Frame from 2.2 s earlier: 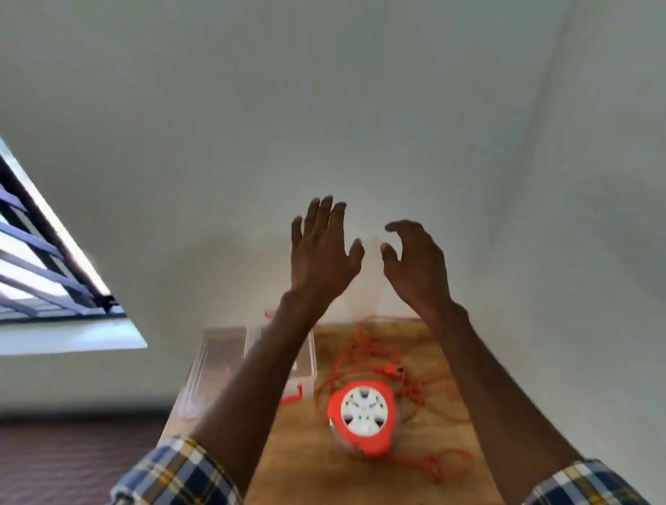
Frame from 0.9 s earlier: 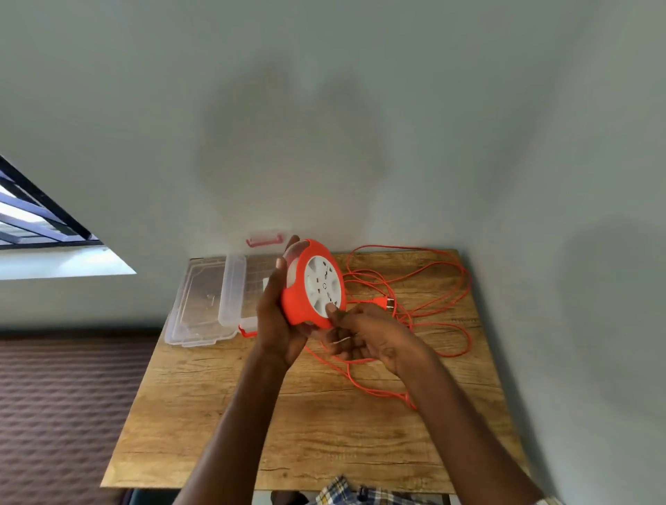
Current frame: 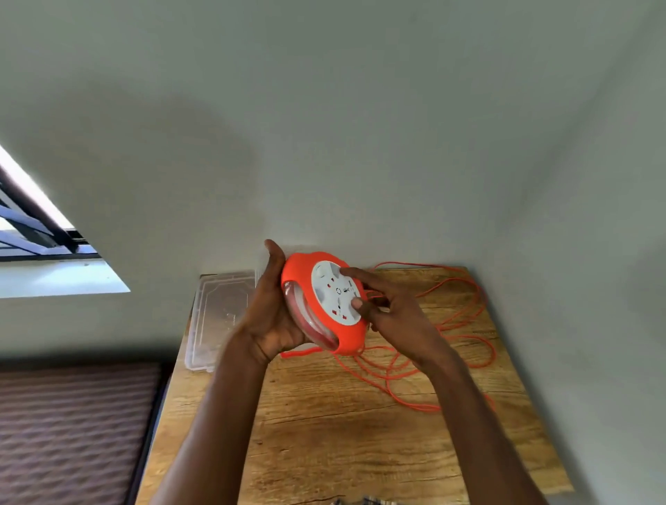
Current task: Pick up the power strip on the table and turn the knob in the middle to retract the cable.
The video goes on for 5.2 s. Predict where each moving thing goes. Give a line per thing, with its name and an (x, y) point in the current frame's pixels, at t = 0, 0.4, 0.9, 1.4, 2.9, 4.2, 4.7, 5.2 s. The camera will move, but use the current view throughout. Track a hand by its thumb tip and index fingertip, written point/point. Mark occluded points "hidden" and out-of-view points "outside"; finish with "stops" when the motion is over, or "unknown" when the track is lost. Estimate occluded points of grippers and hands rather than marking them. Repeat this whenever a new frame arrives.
orange and white power strip reel with cable: (325, 301) (345, 267) (387, 239) (403, 237) (409, 244) (404, 250) (405, 251) (416, 247)
left hand: (273, 243)/(346, 268) (289, 223)/(349, 239) (339, 211)/(357, 212) (345, 210)/(369, 213) (348, 210)/(386, 222) (347, 213)/(382, 227) (353, 211)/(388, 227) (360, 209)/(395, 224)
right hand: (350, 297)/(343, 268) (354, 277)/(358, 237) (365, 266)/(373, 222) (373, 263)/(382, 217) (381, 271)/(377, 242) (386, 280)/(381, 233) (390, 274)/(380, 249) (391, 243)/(397, 228)

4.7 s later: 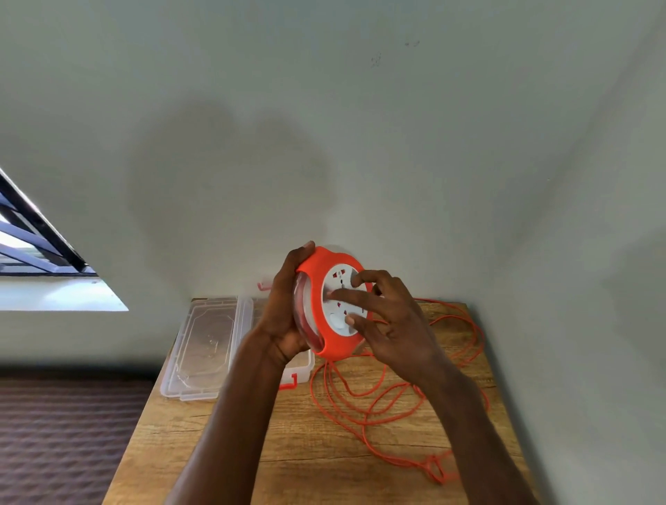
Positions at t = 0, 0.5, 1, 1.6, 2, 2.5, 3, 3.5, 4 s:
orange and white power strip reel with cable: (333, 302) (339, 299) (336, 304) (331, 310) (330, 311) (330, 309) (331, 313) (333, 310) (326, 317)
left hand: (311, 249)/(349, 267) (317, 248)/(357, 263) (319, 251)/(354, 268) (314, 253)/(353, 275) (313, 252)/(352, 275) (315, 253)/(350, 274) (321, 255)/(358, 280) (320, 252)/(353, 275) (317, 258)/(353, 284)
right hand: (348, 317)/(336, 290) (343, 286)/(359, 267) (333, 318)/(348, 268) (357, 323)/(329, 309) (359, 321)/(330, 305) (358, 288)/(358, 280) (363, 325)/(327, 318) (325, 305)/(350, 278) (355, 334)/(324, 307)

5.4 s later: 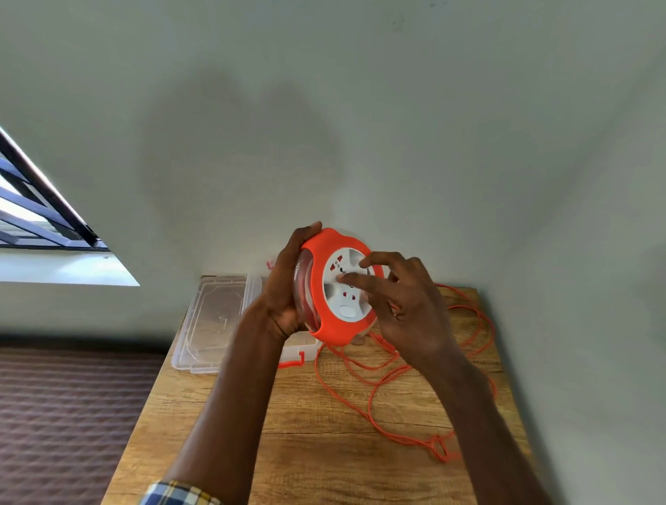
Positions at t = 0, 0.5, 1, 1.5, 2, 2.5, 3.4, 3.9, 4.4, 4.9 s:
right hand: (368, 289)/(346, 270) (345, 305)/(348, 264) (369, 303)/(336, 277) (350, 276)/(369, 254) (356, 310)/(338, 276) (361, 295)/(348, 270) (333, 294)/(358, 260) (369, 302)/(335, 290) (366, 267)/(366, 256) (365, 308)/(333, 293)

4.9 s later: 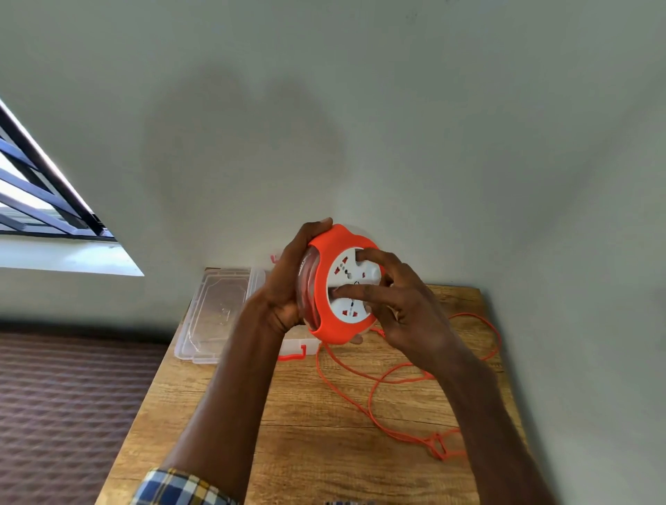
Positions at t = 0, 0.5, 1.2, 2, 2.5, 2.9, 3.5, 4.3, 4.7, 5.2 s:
right hand: (369, 302)/(337, 286) (344, 282)/(365, 248) (360, 292)/(347, 267) (363, 303)/(338, 288) (335, 293)/(360, 250) (367, 304)/(336, 292) (340, 303)/(355, 252) (369, 303)/(340, 289) (342, 288)/(368, 250) (367, 304)/(338, 291)

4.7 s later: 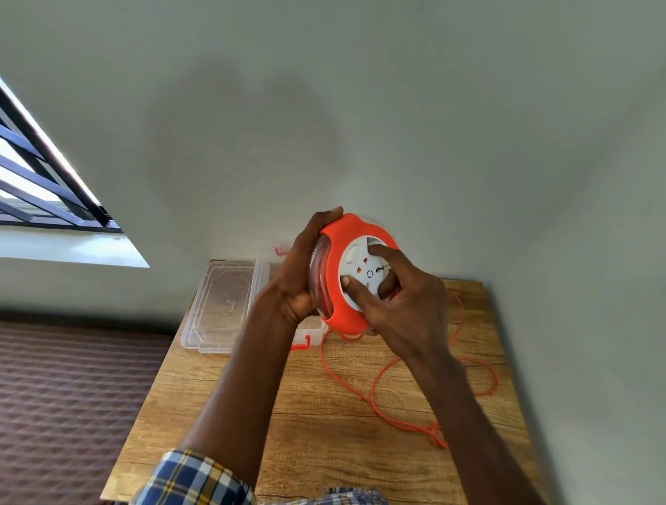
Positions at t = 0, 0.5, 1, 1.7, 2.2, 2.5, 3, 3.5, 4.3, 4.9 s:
right hand: (348, 276)/(373, 239) (372, 294)/(344, 280) (344, 287)/(369, 241) (375, 292)/(349, 282) (351, 297)/(357, 253) (353, 276)/(375, 247) (379, 292)/(351, 263) (353, 292)/(360, 248) (377, 290)/(352, 268) (381, 288)/(354, 266)

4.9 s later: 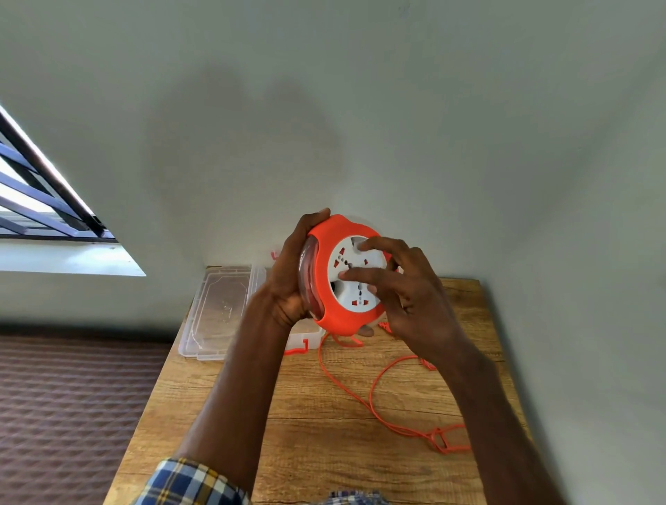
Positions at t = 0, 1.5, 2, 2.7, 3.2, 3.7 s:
right hand: (375, 290)/(347, 269) (382, 294)/(346, 278) (368, 291)/(345, 265) (372, 296)/(343, 267) (349, 277)/(373, 241) (371, 299)/(340, 282)

